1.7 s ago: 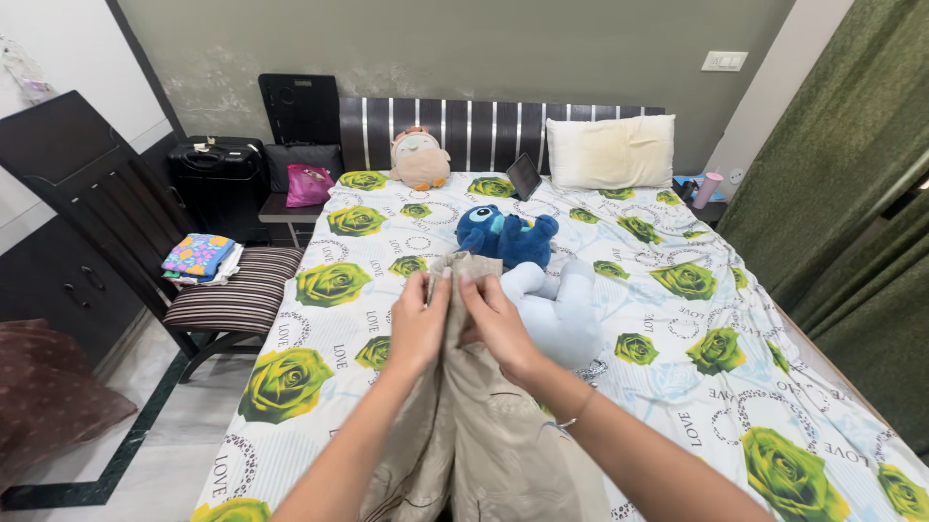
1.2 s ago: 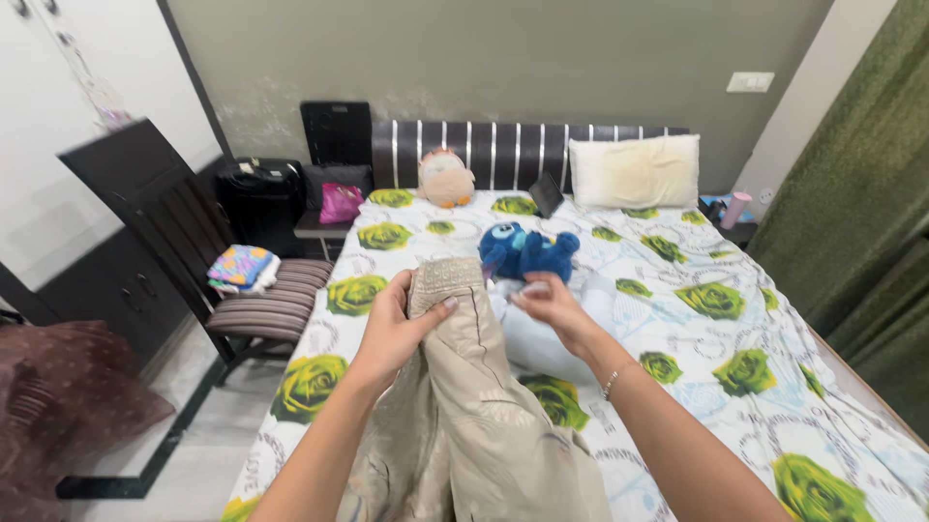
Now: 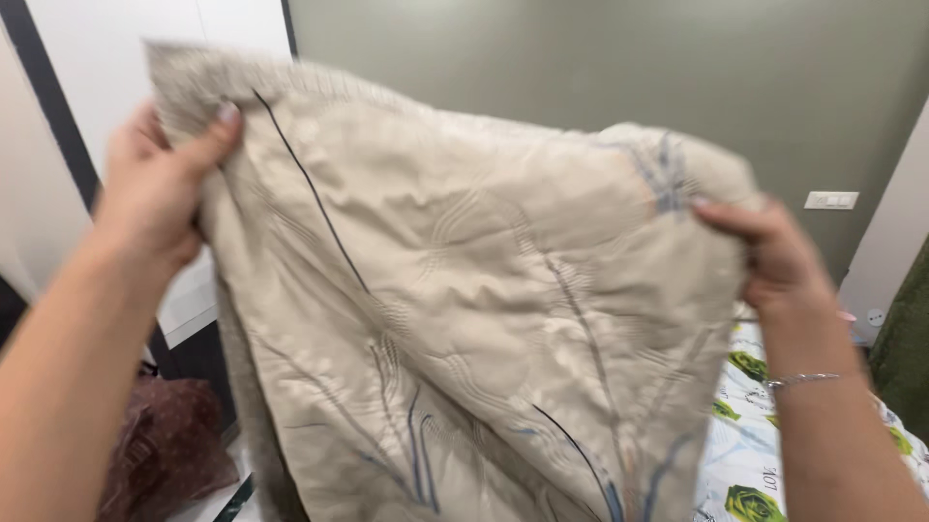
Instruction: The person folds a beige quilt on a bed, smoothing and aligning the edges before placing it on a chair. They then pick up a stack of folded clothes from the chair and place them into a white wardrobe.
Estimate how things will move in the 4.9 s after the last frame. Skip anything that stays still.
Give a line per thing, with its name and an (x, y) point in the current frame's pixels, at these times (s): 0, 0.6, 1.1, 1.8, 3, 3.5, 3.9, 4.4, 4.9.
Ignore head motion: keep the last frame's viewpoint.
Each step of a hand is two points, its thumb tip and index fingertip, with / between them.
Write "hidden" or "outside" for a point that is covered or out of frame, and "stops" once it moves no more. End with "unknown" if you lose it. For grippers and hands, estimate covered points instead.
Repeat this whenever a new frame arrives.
beige embroidered quilt: (472, 304) (506, 296) (473, 216) outside (471, 502) outside outside outside (527, 373)
left hand: (242, 110)/(234, 97) (366, 49)/(344, 37) (279, 96)/(249, 47) outside (386, 487)/(335, 476) (378, 517)/(323, 513) (389, 492)/(350, 499) (385, 475)/(381, 476) (409, 378)/(406, 358)
right hand: (698, 208)/(681, 185) (666, 111)/(688, 95) (729, 157)/(741, 138) outside outside outside outside (582, 516)/outside (674, 424)/(667, 411)

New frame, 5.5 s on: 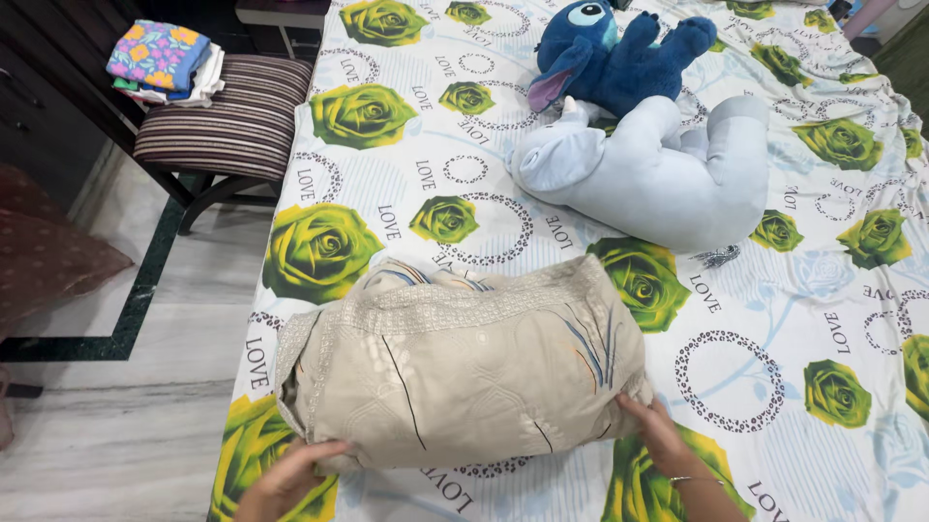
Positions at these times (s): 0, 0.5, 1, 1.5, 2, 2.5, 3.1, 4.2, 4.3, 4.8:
beige embroidered quilt: (464, 370) (485, 367) (445, 393) (444, 394) (432, 394) (402, 340) outside outside outside outside
left hand: (339, 440)/(339, 426) (334, 358)/(313, 381) (414, 331)/(383, 295) (439, 339)/(393, 322) (424, 337)/(374, 304) (321, 306)/(306, 285) outside unknown
right hand: (622, 396)/(623, 385) (624, 345)/(630, 339) (564, 336)/(597, 330) (571, 344)/(622, 363) (567, 352)/(552, 366) (472, 271)/(454, 274) outside unknown

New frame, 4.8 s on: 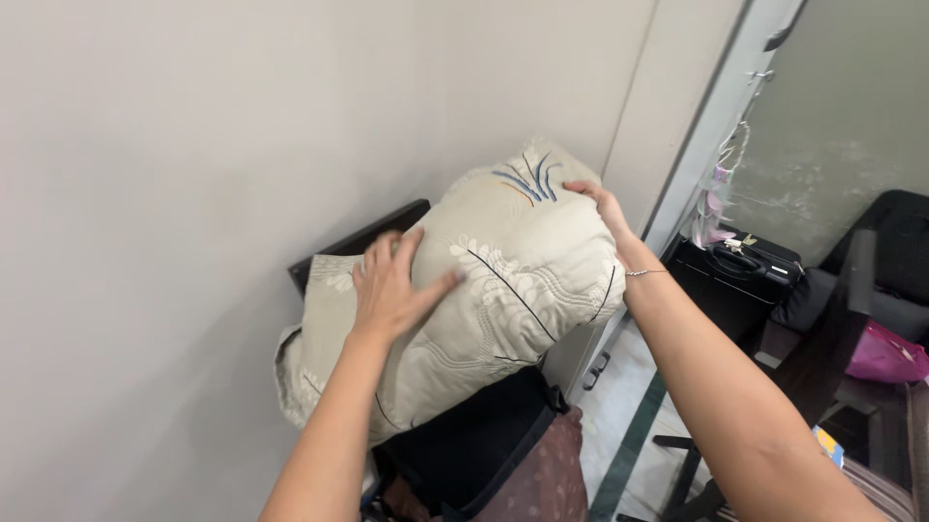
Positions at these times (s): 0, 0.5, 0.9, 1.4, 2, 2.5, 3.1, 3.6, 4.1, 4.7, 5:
beige embroidered quilt: (457, 297) (448, 381) (435, 405) (435, 425) (455, 361) stops
dark wooden chair with striped seat: (820, 391) (820, 391) (820, 391) (820, 391) (820, 391) (820, 391) (797, 417) (796, 423) (770, 512) outside outside
left hand: (459, 274)/(413, 227) (448, 393)/(404, 350) (445, 412)/(404, 378) (447, 421)/(404, 383) (493, 401)/(489, 398) (870, 341)/(804, 270) (801, 328)/(790, 278) (808, 325)/(800, 284) (802, 393)/(798, 343) outside/(762, 498) outside
right hand: (567, 182)/(554, 193) (491, 323)/(495, 283) (458, 384)/(461, 345) (466, 393)/(470, 363) (589, 429)/(589, 407) (775, 395)/(884, 393) (716, 400)/(754, 402) (738, 400)/(755, 420) (719, 470)/(738, 495) outside outside

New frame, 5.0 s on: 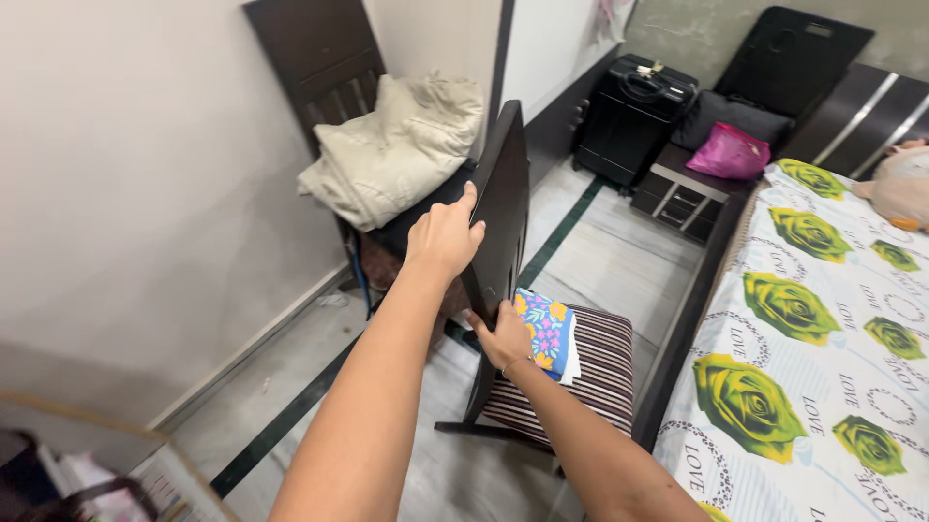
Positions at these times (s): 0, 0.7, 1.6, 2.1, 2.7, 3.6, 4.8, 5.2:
dark wooden chair with striped seat: (508, 304) (386, 388) (348, 356) (309, 299) (294, 251) (258, 220) (221, 197) (218, 195)
left hand: (480, 228)/(468, 184) (255, 304)/(231, 278) (203, 263)/(165, 253) (148, 201)/(129, 212) (120, 161)/(115, 174) (93, 129)/(104, 158) outside/(32, 145) (10, 113)/(37, 142)
right hand: (463, 313)/(494, 320) (315, 417)/(341, 379) (342, 211)/(399, 163) (306, 117)/(328, 119) (290, 91)/(302, 89) (275, 67)/(288, 66) (224, 26)/(228, 48) (224, 22)/(228, 45)

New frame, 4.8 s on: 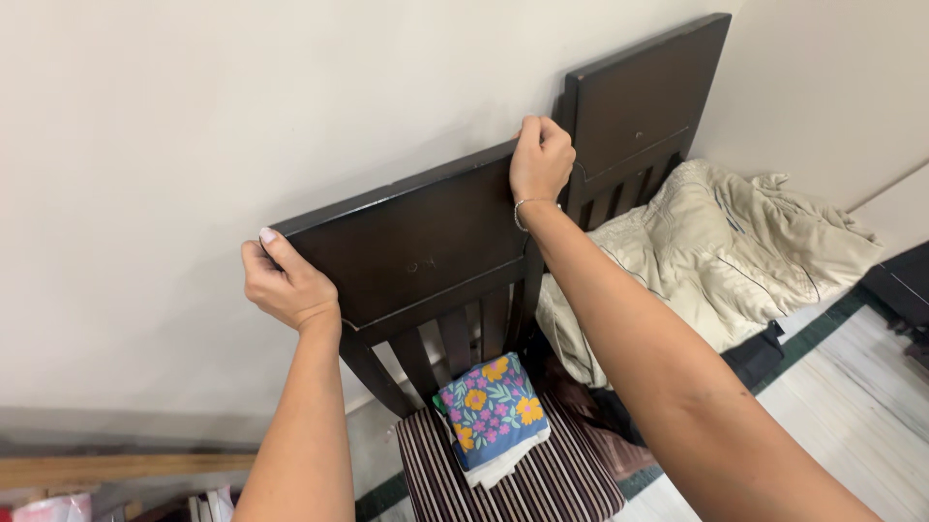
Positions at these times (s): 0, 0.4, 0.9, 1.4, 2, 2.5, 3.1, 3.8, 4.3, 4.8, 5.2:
stack of folded clothes with floral top: (491, 418) (491, 418) (491, 418) (491, 418) (486, 401) (496, 418) outside outside outside outside outside
left hand: (262, 230)/(282, 263) (272, 229)/(288, 257) (277, 230)/(287, 254) (398, 363)/(356, 382) (458, 378)/(436, 389) (456, 385)/(456, 384) (478, 402)/(494, 397) (871, 440)/(851, 447) outside outside outside
right hand: (533, 120)/(523, 145) (535, 115)/(522, 139) (537, 120)/(522, 133) (485, 320)/(510, 287) (507, 382)/(534, 357) (509, 395)/(500, 384) (556, 414)/(531, 410) outside outside outside outside

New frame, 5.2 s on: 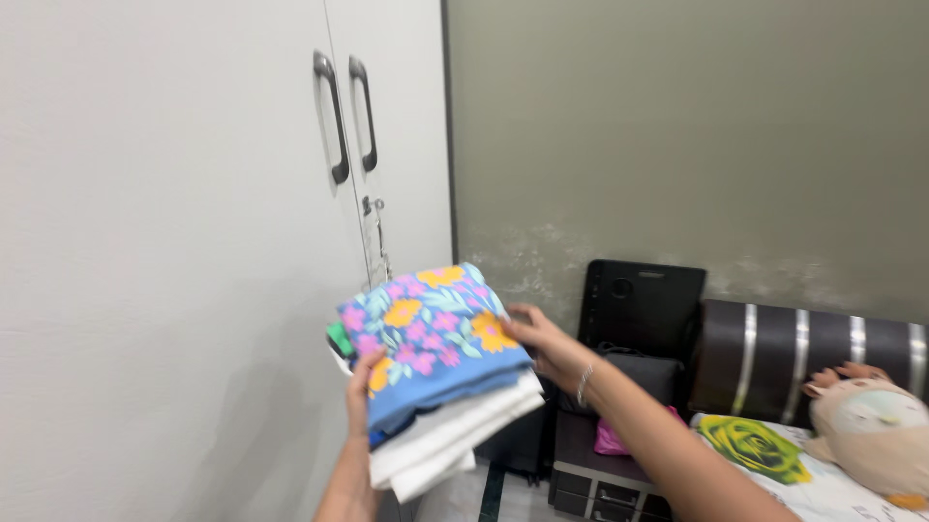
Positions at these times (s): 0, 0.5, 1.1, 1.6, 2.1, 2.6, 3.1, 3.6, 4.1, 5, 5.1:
stack of folded clothes with floral top: (433, 370) (354, 323) (315, 285) (310, 279) (308, 285) (306, 286) (398, 242) (361, 181) (370, 68) (279, 51) (277, 57)
white wardrobe door with dark handle: (404, 145) (404, 145) (404, 145) (401, 194) (411, 198) (444, 177) (535, 120) (500, 24) stops
left hand: (377, 359)/(400, 349) (292, 331)/(305, 327) (259, 293)/(279, 288) (256, 278)/(275, 278) (245, 292)/(259, 292) (234, 303)/(252, 295) (335, 255)/(353, 255) (306, 185)/(332, 183) (330, 72)/(352, 76) (241, 63)/(257, 65) (240, 69)/(257, 72)
right hand: (508, 317)/(508, 312) (410, 180)/(425, 184) (314, 125)/(334, 122) (307, 140)/(317, 132) (321, 120)/(328, 134) (433, 85)/(424, 111) (581, 54)/(557, 66) (540, 56)/(545, 36) (387, 125)/(382, 46) (309, 56)/(296, 31) (313, 65)/(294, 37)

